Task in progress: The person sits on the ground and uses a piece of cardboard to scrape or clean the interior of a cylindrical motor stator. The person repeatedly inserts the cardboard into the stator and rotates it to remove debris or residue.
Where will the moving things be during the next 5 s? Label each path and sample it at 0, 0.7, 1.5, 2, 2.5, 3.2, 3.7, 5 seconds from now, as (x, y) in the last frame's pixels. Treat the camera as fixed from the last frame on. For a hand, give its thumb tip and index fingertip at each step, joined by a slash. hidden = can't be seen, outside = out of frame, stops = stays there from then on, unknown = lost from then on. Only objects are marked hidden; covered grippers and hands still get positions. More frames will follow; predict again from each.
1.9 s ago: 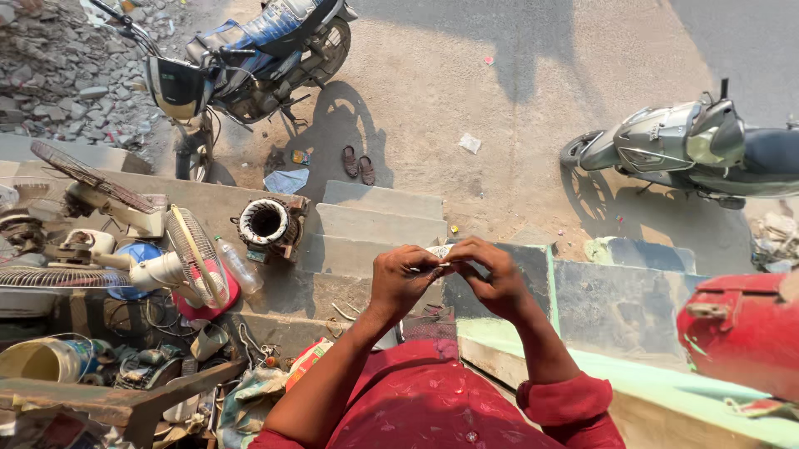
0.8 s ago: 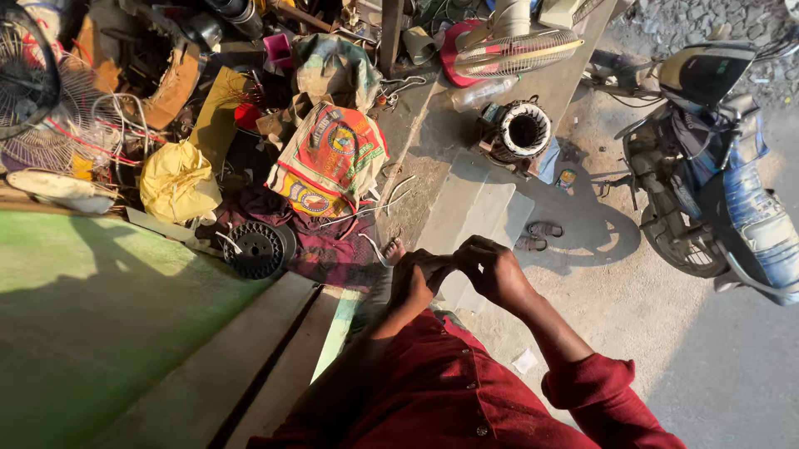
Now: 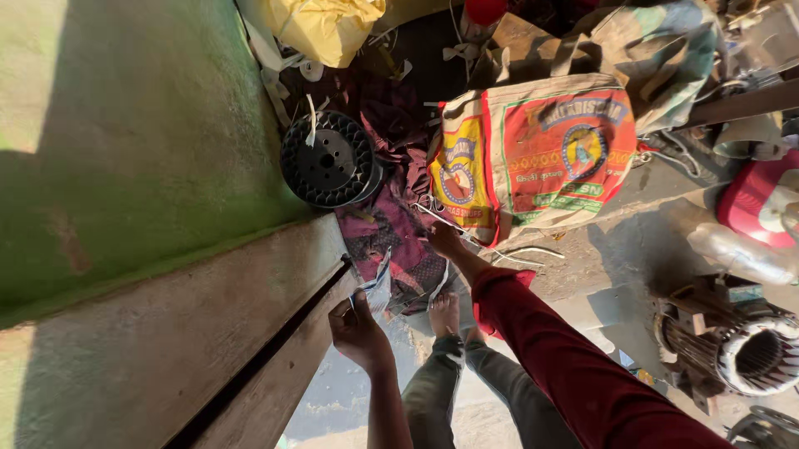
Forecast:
white and blue printed pouch: (377, 284) (370, 286) outside outside outside outside outside (714, 381)
large metal scissors: hidden (413, 166) (551, 343) (652, 387) (688, 438) outside (620, 381) (542, 133)
left hand: (361, 297)/(358, 302) (355, 309)/(351, 308) outside outside outside outside outside (730, 361)/(723, 356)
right hand: (406, 231)/(425, 226) (395, 168)/(389, 169) outside outside outside outside (632, 425)/(643, 419) (691, 385)/(694, 366)

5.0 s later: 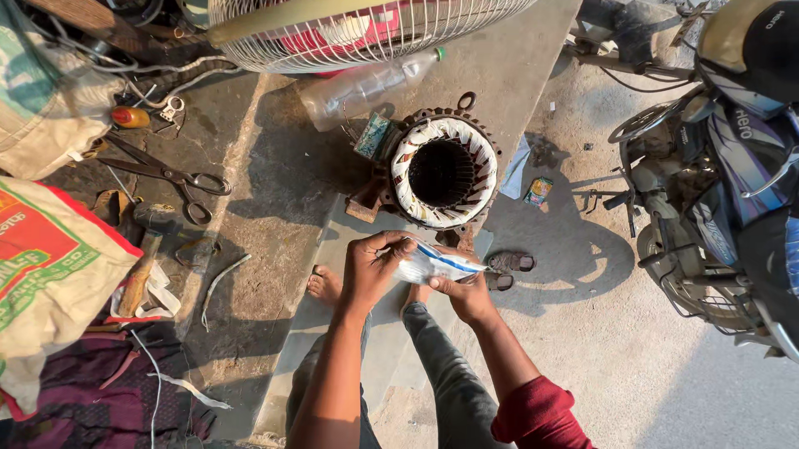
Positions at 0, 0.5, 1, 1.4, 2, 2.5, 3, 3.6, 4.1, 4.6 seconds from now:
white and blue printed pouch: (437, 263) (436, 250) (437, 249) (432, 242) (423, 223) (421, 210) (417, 169) (462, 138) (499, 175) (489, 209)
left hand: (413, 245)/(414, 240) (414, 233)/(414, 225) (412, 231)/(420, 234) (407, 226)/(420, 234) (402, 220)/(420, 221) (401, 219)/(417, 216) (432, 243)/(425, 245) (433, 256)/(419, 254) (438, 257)/(425, 257) (431, 253)/(419, 260)
right hand: (431, 283)/(433, 252) (440, 258)/(441, 251) (441, 251)/(443, 246) (437, 239)/(439, 239) (428, 224)/(431, 216) (430, 221)/(433, 220) (433, 174)/(438, 175) (475, 139)/(476, 136) (511, 175)/(511, 169) (501, 212)/(503, 213)

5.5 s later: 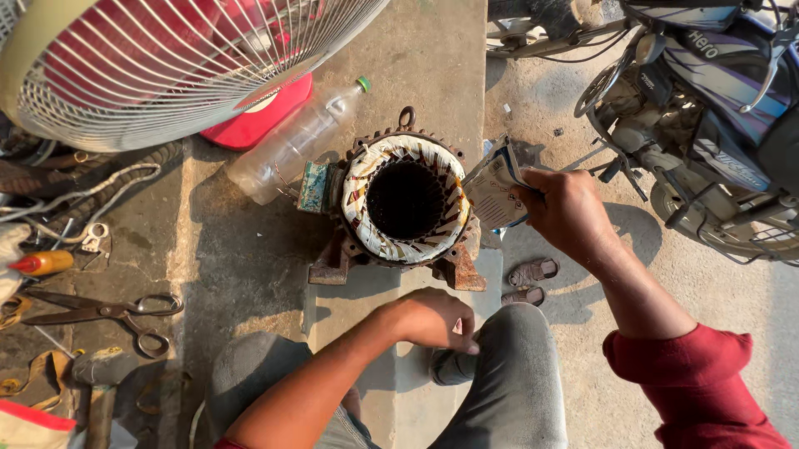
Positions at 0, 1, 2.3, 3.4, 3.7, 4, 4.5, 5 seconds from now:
white and blue printed pouch: (496, 187) (463, 165) (416, 249) (437, 160) (409, 173) (422, 157) (489, 165) (503, 234)
left hand: (473, 357)/(458, 338) (348, 160)/(359, 150) (334, 143)/(350, 142) (331, 140)/(348, 138) stops
right hand: (519, 191)/(519, 183) (477, 157)/(472, 137) (426, 244)/(422, 228) (451, 156)/(454, 145) (423, 169)/(421, 152) (431, 153)/(432, 138) (504, 163)/(506, 147) (518, 230)/(518, 210)

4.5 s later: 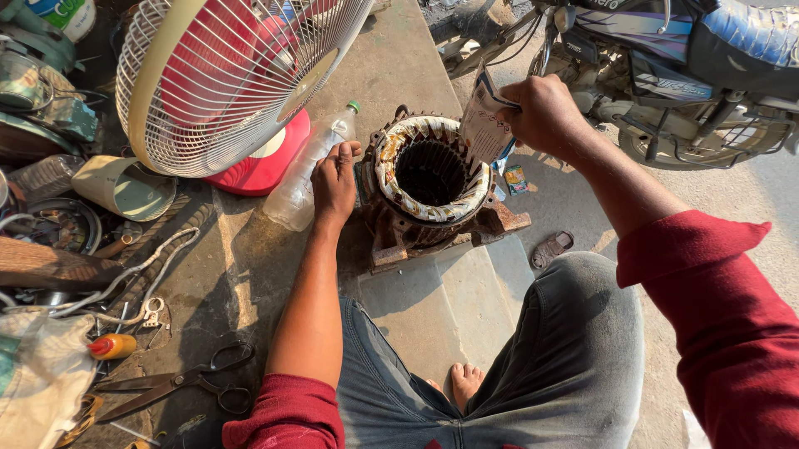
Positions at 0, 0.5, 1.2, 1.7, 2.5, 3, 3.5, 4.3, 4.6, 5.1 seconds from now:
white and blue printed pouch: (488, 121) (525, 171) (497, 202) (483, 209) (441, 188) (426, 168) (421, 175) (454, 118) (481, 117) (514, 136)
left hand: (344, 143)/(356, 147) (346, 143)/(356, 148) (345, 146)/(359, 151) (342, 147)/(362, 150) (340, 146)/(360, 151) (340, 147)/(360, 151) (339, 147)/(360, 149) (338, 145)/(359, 147) (327, 141)/(352, 147) (319, 138)/(342, 154)
right hand: (501, 113)/(496, 101) (537, 160)/(529, 146) (510, 196)/(501, 182) (495, 204)/(489, 194) (451, 183)/(445, 169) (437, 162)/(428, 150) (431, 167)/(420, 151) (466, 111)/(462, 97) (492, 108)/(490, 93) (523, 128)/(520, 113)

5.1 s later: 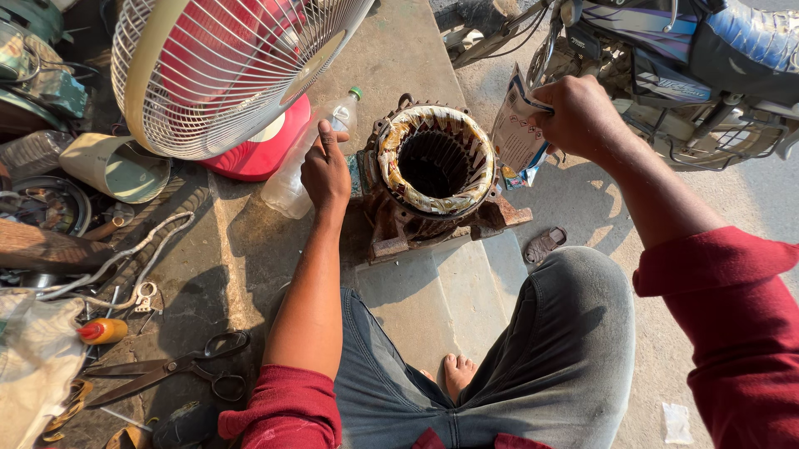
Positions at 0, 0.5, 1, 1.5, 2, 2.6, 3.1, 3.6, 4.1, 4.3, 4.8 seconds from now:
white and blue printed pouch: (521, 128) (522, 175) (526, 158) (529, 148) (528, 169) (522, 177) (491, 188) (449, 162) (454, 123) (463, 115) (505, 114)
right hand: (530, 120)/(527, 105) (534, 165)/(524, 151) (536, 150)/(530, 137) (543, 139)/(536, 123) (542, 160)/(536, 145) (535, 169)/(528, 156) (503, 178)/(492, 165) (462, 156)/(457, 143) (466, 120)/(462, 108) (476, 110)/(472, 98) (519, 111)/(515, 100)

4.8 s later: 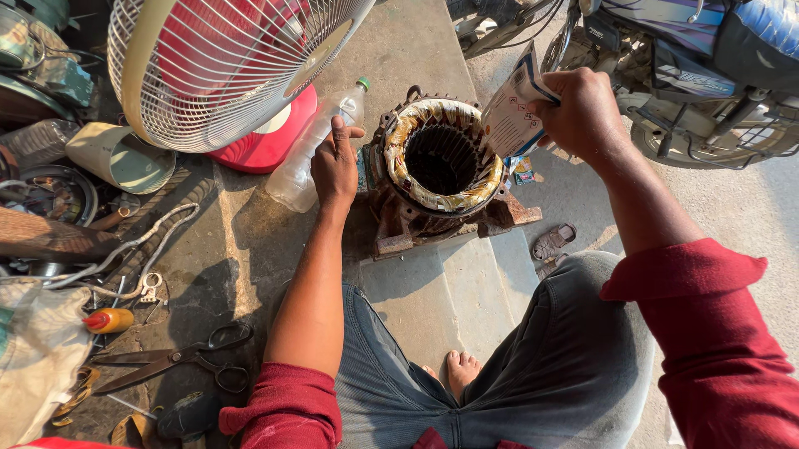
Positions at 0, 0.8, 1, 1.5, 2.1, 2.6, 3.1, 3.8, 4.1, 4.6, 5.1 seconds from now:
white and blue printed pouch: (517, 109) (548, 151) (548, 135) (522, 98) (474, 92) (445, 110) (444, 148) (431, 150) (453, 175) (504, 201) (485, 200)
right hand: (532, 106)/(528, 94) (562, 147)/(559, 136) (564, 132)/(561, 122) (539, 93)/(538, 87) (491, 84)/(487, 73) (459, 104)/(454, 93) (460, 142)/(455, 131) (445, 144)/(444, 134) (470, 171)/(471, 164) (521, 199)/(534, 202) (502, 198)/(505, 196)

